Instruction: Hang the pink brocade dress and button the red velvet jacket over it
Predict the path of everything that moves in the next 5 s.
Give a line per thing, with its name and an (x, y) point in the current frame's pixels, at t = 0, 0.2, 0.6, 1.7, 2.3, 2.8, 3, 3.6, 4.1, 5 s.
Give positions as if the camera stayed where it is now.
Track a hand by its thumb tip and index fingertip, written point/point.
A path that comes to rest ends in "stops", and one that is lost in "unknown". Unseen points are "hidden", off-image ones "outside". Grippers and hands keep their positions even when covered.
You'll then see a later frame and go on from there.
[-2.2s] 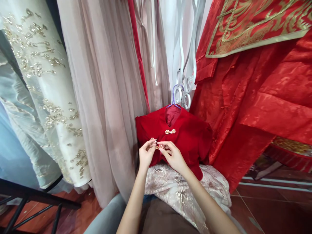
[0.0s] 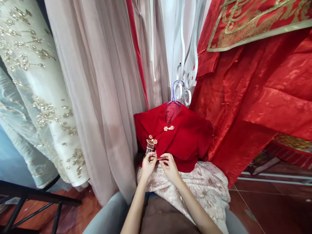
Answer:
left hand: (157, 157)/(156, 155) (158, 158)/(156, 154) (157, 161)/(156, 154) (156, 155)/(155, 152) (157, 156)/(155, 152) (158, 155)/(157, 152) (158, 155)/(158, 152) (152, 154)/(150, 152) (154, 155)/(155, 153) (161, 161)/(159, 160)
right hand: (161, 160)/(161, 157) (161, 159)/(161, 158) (161, 161)/(156, 157) (160, 156)/(157, 150) (160, 153)/(157, 148) (160, 153)/(157, 148) (160, 152)/(157, 148) (167, 155)/(163, 152) (176, 154)/(173, 152) (162, 162)/(164, 160)

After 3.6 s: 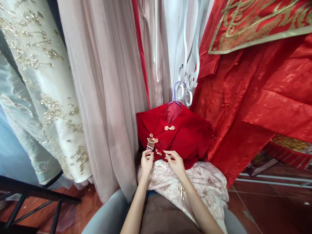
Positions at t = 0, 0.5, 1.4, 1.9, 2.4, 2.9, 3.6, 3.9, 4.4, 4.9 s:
red velvet jacket: (175, 136) (175, 137) (175, 136) (175, 137) (176, 137) (179, 137) (180, 137) (178, 136) (175, 121) (169, 127)
pink brocade dress: (181, 185) (181, 185) (181, 185) (181, 185) (181, 185) (181, 185) (181, 185) (181, 185) (181, 185) (184, 171)
left hand: (153, 152)/(150, 150) (155, 153)/(156, 152) (161, 159)/(160, 159) (160, 153)/(158, 152) (161, 139)/(158, 138) (171, 131)/(171, 128) (164, 125)/(165, 120) (154, 123)/(154, 112) (137, 116)/(137, 109) (146, 127)/(143, 123)
right hand: (167, 154)/(164, 151) (177, 152)/(174, 151) (163, 160)/(164, 159) (165, 160)/(166, 158) (172, 161)/(172, 159) (184, 169)/(183, 166) (183, 147)/(177, 140) (163, 132)/(177, 125) (190, 119)/(205, 115) (196, 124)/(195, 125)

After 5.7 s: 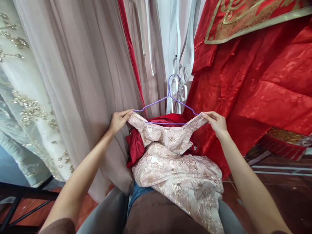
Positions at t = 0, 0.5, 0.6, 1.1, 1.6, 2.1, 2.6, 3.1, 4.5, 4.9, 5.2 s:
red velvet jacket: (139, 142) (139, 142) (139, 142) (139, 142) (139, 142) (139, 142) (139, 142) (139, 142) (173, 116) (178, 127) (176, 128)
left hand: (135, 112)/(136, 110) (146, 147)/(146, 148) (152, 147)/(152, 148) (145, 112)/(144, 113) (146, 114)/(144, 115) (131, 117)/(130, 117) (127, 115)/(127, 114) (132, 122)/(133, 124) (119, 107)/(119, 109) (162, 122)/(162, 126) (159, 129)/(159, 124)
right hand: (201, 115)/(201, 114) (199, 136)/(198, 137) (199, 134)/(197, 136) (211, 127)/(209, 127) (205, 116)/(204, 117) (195, 114)/(193, 114) (194, 114)/(192, 113) (198, 134)/(197, 135) (220, 114)/(214, 118) (169, 141)/(174, 150) (175, 134)/(183, 132)

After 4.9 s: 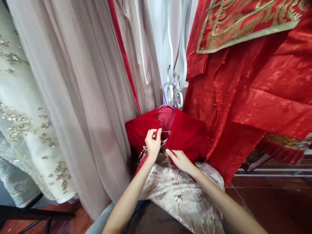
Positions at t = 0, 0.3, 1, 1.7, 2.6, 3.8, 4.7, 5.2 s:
red velvet jacket: (175, 135) (174, 136) (166, 127) (166, 128) (169, 135) stops
left hand: (159, 130)/(160, 134) (157, 137)/(157, 132) (151, 134)/(151, 132) (155, 133)/(154, 131) (161, 134)/(157, 128) (164, 137)/(162, 136) (161, 138)/(165, 138) (163, 137)/(163, 139)
right hand: (167, 149)/(173, 159) (173, 142)/(181, 140) (189, 109)/(190, 105) (187, 108)/(183, 105) (169, 139)/(170, 140) (166, 135)/(161, 132) (167, 135)/(162, 132) (166, 136)/(164, 128)

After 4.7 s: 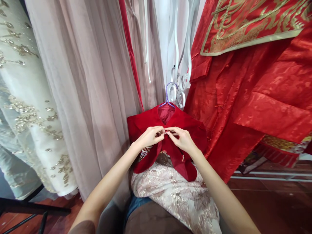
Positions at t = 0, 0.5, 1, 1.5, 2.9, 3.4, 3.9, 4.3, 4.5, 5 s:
left hand: (163, 136)/(166, 136) (164, 136)/(164, 137) (166, 137)/(166, 138) (162, 147)/(162, 148) (182, 158)/(181, 154) (152, 152)/(152, 152) (151, 151)/(148, 149) (153, 153)/(154, 152) (153, 152)/(154, 151) (148, 144)/(146, 144)
right hand: (169, 134)/(164, 130) (168, 134)/(166, 127) (169, 132)/(167, 125) (169, 156)/(173, 149) (190, 160)/(189, 159) (165, 162)/(163, 161) (155, 155)/(155, 150) (157, 155)/(160, 149) (159, 155)/(157, 152) (156, 148)/(152, 145)

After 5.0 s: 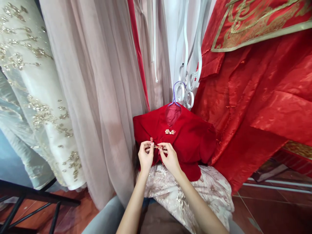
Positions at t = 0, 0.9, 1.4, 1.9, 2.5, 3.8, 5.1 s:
left hand: (154, 144)/(151, 144) (156, 146)/(154, 143) (155, 146)/(155, 143) (151, 145)/(149, 144) (155, 161)/(154, 159) (157, 164)/(156, 160) (158, 163)/(157, 160)
right hand: (161, 149)/(158, 146) (158, 145)/(156, 142) (158, 145)/(156, 142) (160, 146)/(159, 143) (162, 167)/(164, 162) (160, 163)/(158, 153) (160, 161)/(157, 155)

